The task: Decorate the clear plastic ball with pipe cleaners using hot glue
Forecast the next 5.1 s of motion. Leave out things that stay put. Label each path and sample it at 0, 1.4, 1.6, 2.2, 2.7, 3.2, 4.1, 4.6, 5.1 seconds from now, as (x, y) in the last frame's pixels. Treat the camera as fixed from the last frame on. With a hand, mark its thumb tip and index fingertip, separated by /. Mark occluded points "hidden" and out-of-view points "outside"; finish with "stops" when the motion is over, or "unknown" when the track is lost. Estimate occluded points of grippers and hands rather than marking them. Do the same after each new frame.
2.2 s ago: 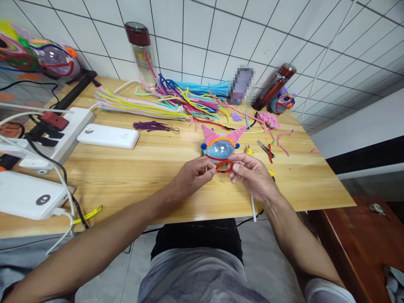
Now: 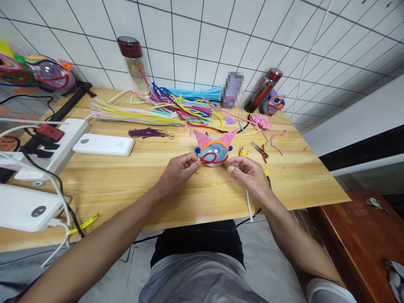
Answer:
left hand: (203, 163)/(198, 170) (199, 158)/(195, 162) (200, 158)/(196, 162) stops
right hand: (226, 168)/(225, 164) (229, 168)/(226, 164) (228, 167)/(224, 164) (227, 167)/(223, 164) (222, 166)/(217, 163) (221, 165)/(216, 162) (218, 167)/(212, 160) (216, 166)/(211, 155) (215, 166)/(212, 156)

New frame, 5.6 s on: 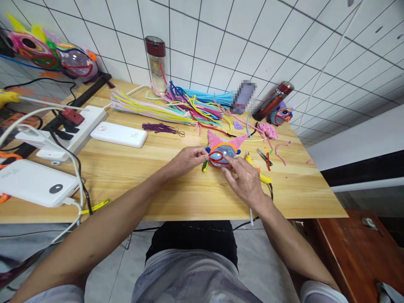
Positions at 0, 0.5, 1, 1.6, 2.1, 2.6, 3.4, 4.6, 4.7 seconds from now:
short red pipe cleaner: (216, 156) (220, 158) (223, 160) (222, 160) (222, 160) (221, 160) (223, 163) (227, 177) (226, 177)
left hand: (209, 157)/(207, 162) (214, 161)/(210, 164) (216, 161)/(212, 165) (217, 162)/(211, 166) (216, 162)/(210, 166) (215, 162)/(211, 167) (215, 167)/(212, 170) (216, 178)/(214, 180) (216, 177)/(214, 180)
right hand: (225, 167)/(222, 157) (228, 168)/(226, 153) (232, 172)/(235, 150) (222, 177)/(234, 152) (219, 177)/(232, 152) (219, 176)/(228, 151) (227, 173)/(233, 150) (222, 177)/(220, 176) (221, 177)/(221, 177)

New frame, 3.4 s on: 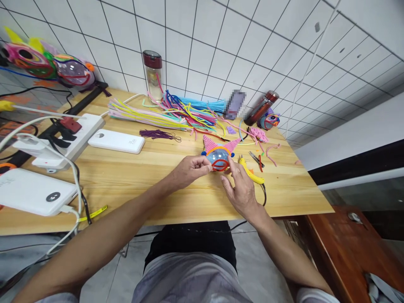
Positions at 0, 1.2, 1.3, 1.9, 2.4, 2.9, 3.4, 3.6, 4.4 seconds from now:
short red pipe cleaner: (218, 165) (223, 179) (222, 179) (232, 172) (231, 172) (224, 131) (242, 134) (238, 131) (252, 152)
yellow hot glue gun: (247, 170) (247, 170) (247, 170) (247, 170) (247, 170) (247, 170) (245, 171) (244, 170) (305, 137)
left hand: (212, 169)/(208, 172) (212, 179)/(210, 182) (213, 179)/(211, 182) (219, 175)/(216, 174) (220, 172)/(212, 172) (220, 127)/(208, 123) (242, 123)/(232, 120) (238, 125)/(231, 121) (254, 142)/(246, 140)
right hand: (223, 175)/(227, 153) (218, 179)/(217, 178) (217, 179)/(217, 179) (216, 172)/(219, 169) (219, 176)/(218, 163) (252, 176)/(251, 167) (251, 180)/(247, 169) (251, 179)/(245, 169) (264, 146)/(267, 139)

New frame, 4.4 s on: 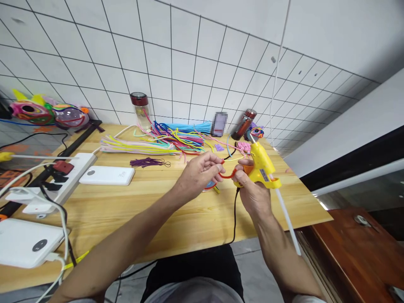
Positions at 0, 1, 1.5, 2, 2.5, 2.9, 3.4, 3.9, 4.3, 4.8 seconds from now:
short red pipe cleaner: (227, 176) (218, 161) (200, 150) (203, 154) (203, 155) (203, 155) (204, 155) stops
yellow hot glue gun: (262, 163) (251, 156) (235, 154) (236, 157) (234, 158) (235, 158) (235, 158) (236, 158) (235, 159) (241, 156)
left hand: (226, 168)/(221, 165) (217, 154)/(210, 155) (199, 136)/(193, 140) (205, 141)/(198, 144) (207, 145)/(201, 147) stops
right hand: (236, 170)/(240, 162) (232, 163)/(233, 157) (224, 163)/(222, 156) (226, 167)/(223, 166) (224, 167)/(223, 167) (224, 167)/(222, 166) (224, 167)/(222, 167) (224, 167)/(221, 167) (224, 167)/(221, 166) (234, 163)/(227, 163)

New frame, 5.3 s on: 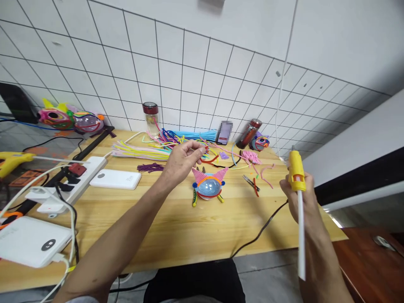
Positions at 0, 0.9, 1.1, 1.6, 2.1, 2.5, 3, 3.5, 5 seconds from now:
short red pipe cleaner: (210, 161) (210, 161) (210, 162) (217, 166) stops
yellow hot glue gun: (297, 173) (238, 191) (236, 192) stops
left hand: (209, 149)/(204, 152) (208, 149)/(205, 151) (210, 150)/(205, 152) (219, 153)/(212, 155) (220, 155)/(213, 155) (218, 155)/(213, 155) (219, 158)/(214, 157) stops
right hand: (279, 180)/(286, 173) (241, 199)/(238, 188) (242, 199)/(239, 188) (226, 162)/(231, 163) (219, 155)/(222, 156) (218, 156)/(221, 155) (217, 157)/(219, 157) stops

